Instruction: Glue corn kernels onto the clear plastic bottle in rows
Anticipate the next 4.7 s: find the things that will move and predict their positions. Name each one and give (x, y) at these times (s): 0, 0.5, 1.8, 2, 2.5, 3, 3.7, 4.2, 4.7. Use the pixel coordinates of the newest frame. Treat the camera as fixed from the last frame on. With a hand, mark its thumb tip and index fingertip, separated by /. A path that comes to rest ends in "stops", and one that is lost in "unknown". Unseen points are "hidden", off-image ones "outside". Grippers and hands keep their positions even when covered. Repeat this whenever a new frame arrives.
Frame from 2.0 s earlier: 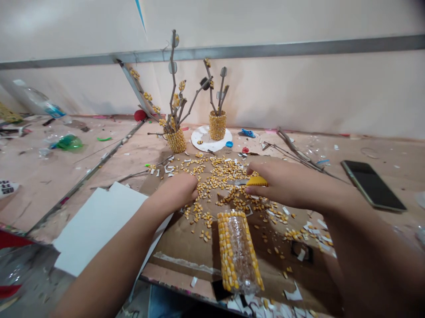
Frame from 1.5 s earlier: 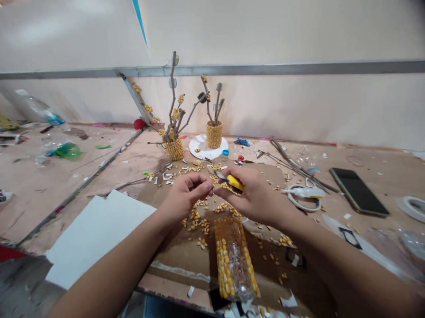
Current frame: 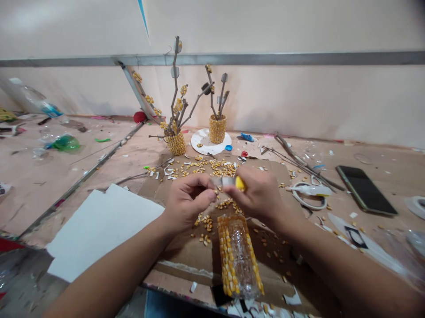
yellow utility knife: (236, 183) (245, 186) (234, 209) (235, 208) (259, 170) (251, 199) (259, 194) (254, 221) (253, 223)
left hand: (219, 192)/(216, 196) (226, 189)/(222, 192) (222, 230)/(228, 222) (224, 231)/(228, 221) (220, 204)/(218, 206) (206, 186)/(213, 183) (219, 212)/(226, 208) (223, 231)/(231, 224) (223, 231)/(231, 224)
right hand: (225, 180)/(245, 188) (233, 191)/(223, 191) (243, 218)/(235, 215) (242, 219)/(234, 215) (248, 178)/(263, 182) (263, 203)/(260, 207) (246, 205)/(249, 209) (248, 226)/(245, 227) (249, 227)/(244, 230)

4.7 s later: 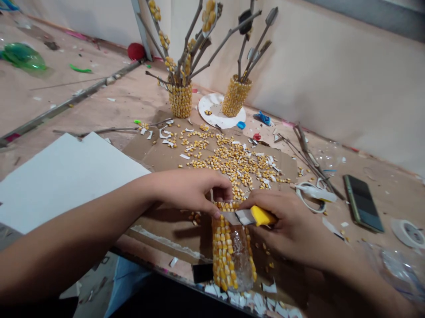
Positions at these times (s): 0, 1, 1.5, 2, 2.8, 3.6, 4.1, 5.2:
yellow utility knife: (256, 216) (295, 170) (259, 194) (245, 192) (277, 189) (259, 190) (257, 188) (292, 228)
left hand: (217, 215)/(228, 210) (211, 215)/(225, 206) (205, 201)/(220, 191) (211, 179)/(218, 179) (252, 182)/(242, 188) (253, 184)/(239, 185) (253, 179)/(232, 181) (292, 241)/(252, 215)
right hand: (250, 219)/(243, 221) (269, 180)/(271, 185) (259, 203)/(260, 206) (253, 200)/(252, 202) (245, 184)/(247, 188) (254, 197)/(255, 197) (252, 191)/(256, 198) (268, 221)/(259, 219)

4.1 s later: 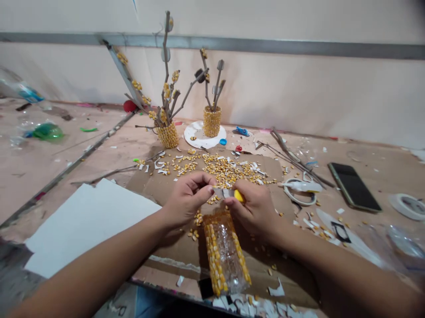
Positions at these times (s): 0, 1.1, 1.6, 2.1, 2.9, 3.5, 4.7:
yellow utility knife: (235, 195) (258, 222) (254, 194) (256, 200) (258, 212) (265, 224) (259, 223)
left hand: (220, 189)/(212, 194) (248, 230)/(230, 219) (162, 259)/(153, 232) (100, 298)/(121, 250) (201, 248)/(203, 217) (230, 237)/(233, 219) (235, 244)/(238, 223)
right hand: (226, 199)/(240, 204) (237, 220)/(234, 221) (239, 196)/(241, 183) unknown

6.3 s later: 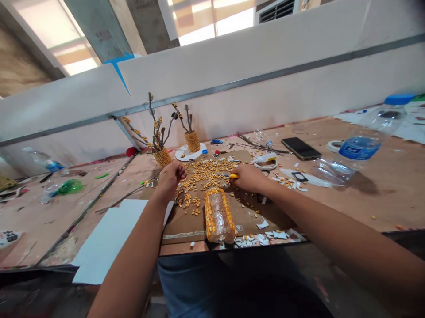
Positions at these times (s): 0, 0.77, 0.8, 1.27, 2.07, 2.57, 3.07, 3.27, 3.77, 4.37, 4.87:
yellow utility knife: (233, 176) (209, 163) (207, 162) (201, 168) (198, 174) (198, 156) (201, 161) (200, 165) (201, 167) (200, 157) (197, 160)
left hand: (183, 162)/(178, 173) (191, 177)/(194, 174) (191, 176)/(193, 174) (188, 170)/(185, 168) unknown
right hand: (232, 182)/(234, 178) (207, 172)/(208, 168) (205, 173)/(206, 169) (199, 176)/(200, 171) (196, 181)/(196, 176) (186, 167)/(191, 169) (191, 168)/(204, 167) (193, 170)/(205, 169) (192, 171)/(205, 171) (194, 167)/(199, 166) (198, 168)/(202, 168)

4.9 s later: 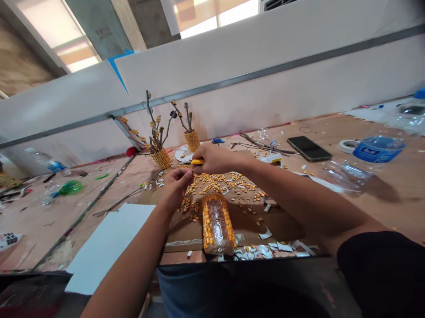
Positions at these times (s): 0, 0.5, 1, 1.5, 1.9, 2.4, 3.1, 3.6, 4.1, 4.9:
yellow utility knife: (195, 163) (222, 184) (222, 185) (220, 179) (220, 178) (230, 159) (235, 158) (234, 162) (235, 161) (238, 156)
left hand: (194, 173)/(191, 176) (205, 211)/(213, 190) (207, 206)/(213, 190) (209, 207)/(215, 193) (208, 206)/(215, 192) (205, 207)/(212, 191) (197, 184)/(192, 192) (207, 212)/(192, 202) (199, 186)/(196, 189) (196, 174)/(192, 180)
right hand: (196, 172)/(201, 172) (224, 200)/(225, 198) (225, 197)/(229, 197) (224, 196)/(225, 193) (222, 194)/(223, 190) (228, 167)/(234, 167) (234, 167)/(237, 168) (234, 170)/(238, 169) (234, 169)/(237, 169) (238, 165)/(237, 161)

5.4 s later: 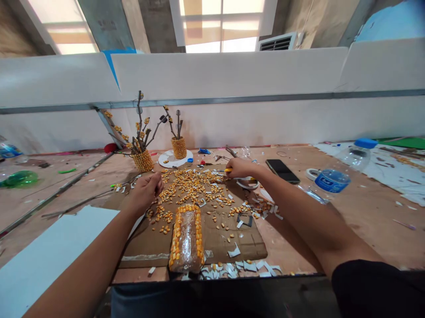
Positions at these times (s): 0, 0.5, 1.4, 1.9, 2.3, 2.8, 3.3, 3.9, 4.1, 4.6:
yellow utility knife: (226, 170) (227, 172) (194, 182) (192, 186) (192, 189) (191, 190) (197, 192) (205, 188) (203, 197) (202, 199)
left hand: (166, 174)/(160, 189) (165, 173)/(161, 191) (184, 189)/(184, 192) (184, 189)/(181, 192) (179, 188)/(177, 190) (181, 195)/(177, 193) (184, 193)/(182, 195) (183, 219)/(192, 202) (181, 227)/(191, 205) (182, 227)/(190, 207)
right hand: (227, 178)/(227, 174) (228, 178)/(229, 174) (181, 187)/(184, 189) (181, 189)/(192, 190) (185, 192)/(197, 193) (182, 193)/(197, 195) (192, 195)/(185, 191) (199, 204)/(205, 203) (204, 208)/(207, 210) (202, 210)/(208, 211)

